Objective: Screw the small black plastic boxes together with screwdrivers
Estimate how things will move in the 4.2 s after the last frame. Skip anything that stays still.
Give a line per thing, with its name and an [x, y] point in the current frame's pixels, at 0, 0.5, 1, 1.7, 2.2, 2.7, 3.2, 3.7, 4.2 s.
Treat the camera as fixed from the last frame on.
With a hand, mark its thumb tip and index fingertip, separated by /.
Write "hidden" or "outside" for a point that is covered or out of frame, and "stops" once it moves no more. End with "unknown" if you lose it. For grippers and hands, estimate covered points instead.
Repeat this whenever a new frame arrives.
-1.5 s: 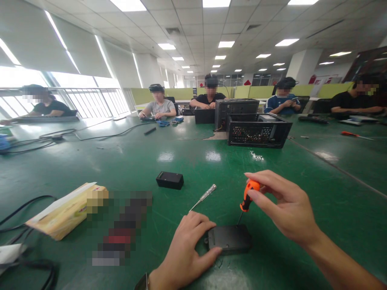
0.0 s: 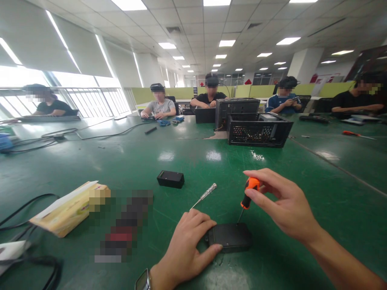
orange and black screwdriver: [247, 198] [244, 205] [243, 208] [242, 213] stops
right hand: [248, 191]/[243, 177] [252, 191]/[245, 176] [250, 197]/[243, 184] [251, 204]/[242, 192] [250, 201]/[242, 186] [251, 200]/[239, 185] [249, 206]/[240, 191] [248, 207]/[242, 193] [250, 202]/[241, 188]

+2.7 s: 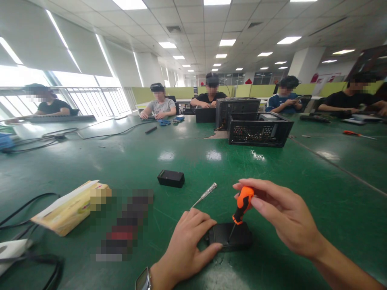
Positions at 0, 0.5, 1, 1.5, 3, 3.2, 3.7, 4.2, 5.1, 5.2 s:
orange and black screwdriver: [240, 211] [241, 213] [242, 214] [241, 211] [225, 191] [230, 193] [312, 235] [295, 237] [306, 246] [308, 248]
clear tester screwdriver: [204, 195] [204, 195] [204, 195] [204, 195] [203, 196] [210, 193] [313, 217] [283, 221] [283, 227] [285, 228]
small black plastic box: [230, 237] [229, 237] [230, 237] [230, 237] [232, 244] [232, 245] [239, 247] stops
left hand: [221, 245]/[219, 227] [221, 245]/[219, 229] [221, 245]/[220, 228] [222, 246]/[220, 228] [222, 251]/[222, 233] [223, 252]/[222, 234] [229, 255]/[227, 237] [228, 252]/[227, 234] stops
right hand: [250, 199]/[238, 185] [248, 206]/[239, 191] [247, 207]/[241, 194] [249, 202]/[240, 188] [214, 193]/[210, 189] [222, 194]/[221, 192] [310, 199]/[303, 203] [286, 204]/[280, 199] [293, 210]/[289, 198] [294, 211]/[290, 199]

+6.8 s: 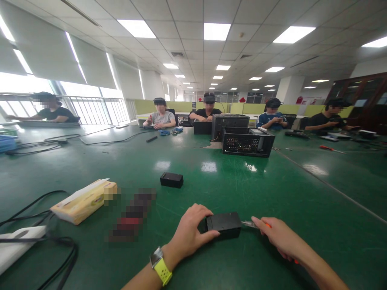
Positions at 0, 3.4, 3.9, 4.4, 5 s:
orange and black screwdriver: [290, 256] hidden hidden hidden [259, 229]
clear tester screwdriver: [250, 225] hidden hidden hidden [226, 205]
small black plastic box: [223, 226] hidden hidden [320, 207] [320, 207]
small black plastic box: [172, 180] [172, 180] [171, 177] [223, 228] [230, 242]
left hand: [219, 233]/[214, 219] [212, 226]/[213, 223] [179, 190]/[185, 176] [224, 236]/[221, 215] [209, 218]/[209, 199]

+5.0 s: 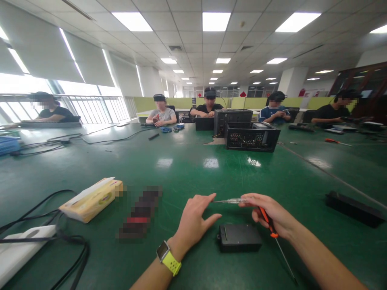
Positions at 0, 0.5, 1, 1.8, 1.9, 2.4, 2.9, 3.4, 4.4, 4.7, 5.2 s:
orange and black screwdriver: [270, 225] [265, 211] [260, 196] [269, 195] [269, 194] [268, 198] [268, 197] [268, 198] [267, 199] [255, 198] [265, 198]
clear tester screwdriver: [233, 201] [219, 205] [222, 206] stops
left hand: [218, 215]/[216, 196] [210, 210]/[214, 207] [214, 220]/[221, 216] [229, 251]/[230, 221] [231, 252]/[229, 221] [233, 251]/[230, 227] [231, 248]/[231, 227] stops
right hand: [246, 198]/[242, 199] [259, 195]/[253, 193] [264, 191]/[266, 188] [269, 184]/[266, 179] [269, 184]/[266, 179] [270, 196]/[271, 175] [272, 193]/[274, 178] [271, 194]/[274, 179] [272, 195]/[271, 180] [257, 187]/[250, 185] [269, 190]/[265, 181]

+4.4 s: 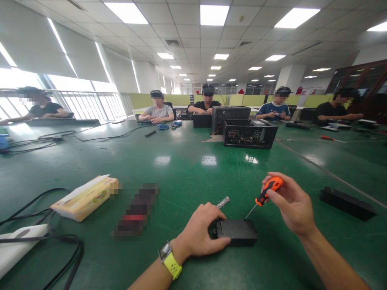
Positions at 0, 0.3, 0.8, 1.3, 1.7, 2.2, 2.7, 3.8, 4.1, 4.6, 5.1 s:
orange and black screwdriver: [264, 195] [253, 194] [262, 194] [260, 193] [261, 194] [264, 194] [263, 194] [263, 193] [253, 200] [253, 203] [254, 203]
right hand: [269, 191]/[269, 176] [254, 184]/[248, 182] [266, 186]/[263, 177] [269, 187]/[268, 173] [274, 185]/[268, 173] [274, 187]/[272, 176] [274, 186]/[272, 173] [272, 183]/[272, 169] [264, 187]/[260, 175] [264, 193]/[263, 179] [264, 192]/[261, 179]

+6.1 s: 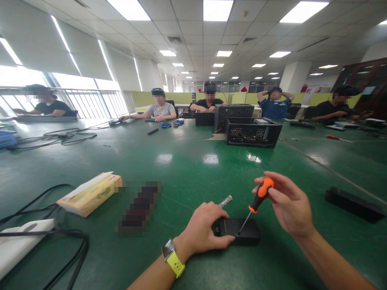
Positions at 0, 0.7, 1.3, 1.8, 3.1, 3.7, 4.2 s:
orange and black screwdriver: [258, 201] [258, 199] [258, 201] [257, 200] [267, 194] [244, 202] [300, 193]
clear tester screwdriver: [225, 202] [225, 202] [225, 202] [225, 202] [225, 202] [225, 203] [282, 202]
right hand: [268, 189]/[265, 175] [268, 187]/[263, 173] [266, 189]/[266, 177] [269, 189]/[265, 176] [281, 183]/[278, 170] [231, 202]/[230, 200] [287, 184]/[287, 183]

